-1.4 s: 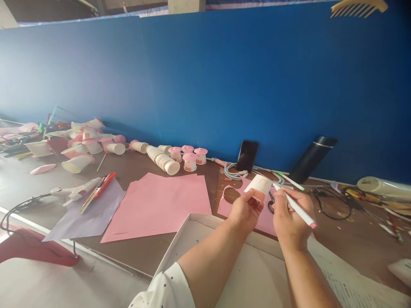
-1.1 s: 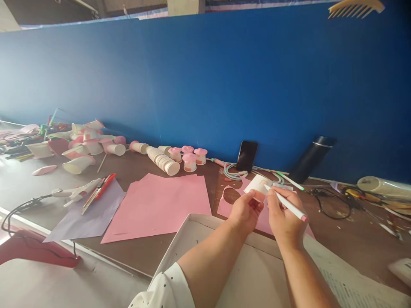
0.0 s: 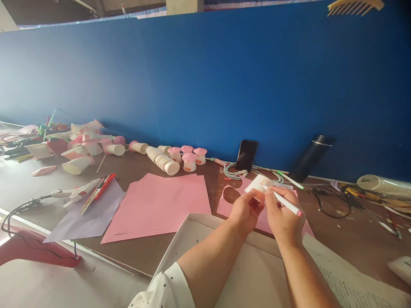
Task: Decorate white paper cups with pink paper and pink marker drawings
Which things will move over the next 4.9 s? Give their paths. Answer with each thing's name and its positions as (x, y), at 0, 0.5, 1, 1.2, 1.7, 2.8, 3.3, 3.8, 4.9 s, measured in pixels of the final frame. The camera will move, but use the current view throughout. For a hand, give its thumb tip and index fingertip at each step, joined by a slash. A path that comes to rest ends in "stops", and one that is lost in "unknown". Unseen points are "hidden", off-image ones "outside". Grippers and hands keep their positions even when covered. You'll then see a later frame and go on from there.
white marker with pink end: (283, 200) (284, 200) (284, 200) (284, 200) (285, 201) (291, 202) stops

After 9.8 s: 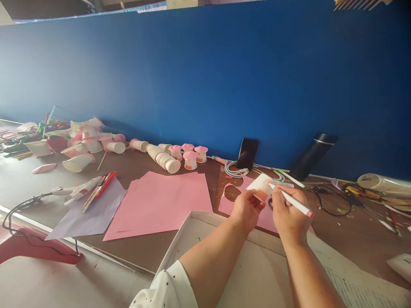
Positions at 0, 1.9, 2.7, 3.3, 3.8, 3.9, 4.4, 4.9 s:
white paper cup with pink decoration: (260, 186) (258, 184) (256, 182) (257, 181) (250, 182) (249, 182) (248, 181) (254, 185)
white marker with pink end: (291, 199) (295, 200) (282, 202) (284, 204) (280, 203) (280, 203) (284, 197) (289, 200)
left hand: (256, 191)/(259, 190) (251, 188)/(251, 190) (247, 186)/(247, 189) (261, 188)/(261, 189) (256, 186)/(255, 189) (253, 185)/(253, 188) (250, 184)/(246, 183) (259, 189)/(255, 184)
right hand: (277, 190)/(278, 189) (284, 187)/(283, 182) (261, 190)/(262, 192) (265, 190)/(267, 191) (259, 191)/(262, 191) (259, 192)/(260, 190) (276, 186)/(274, 184) (273, 189)/(274, 185)

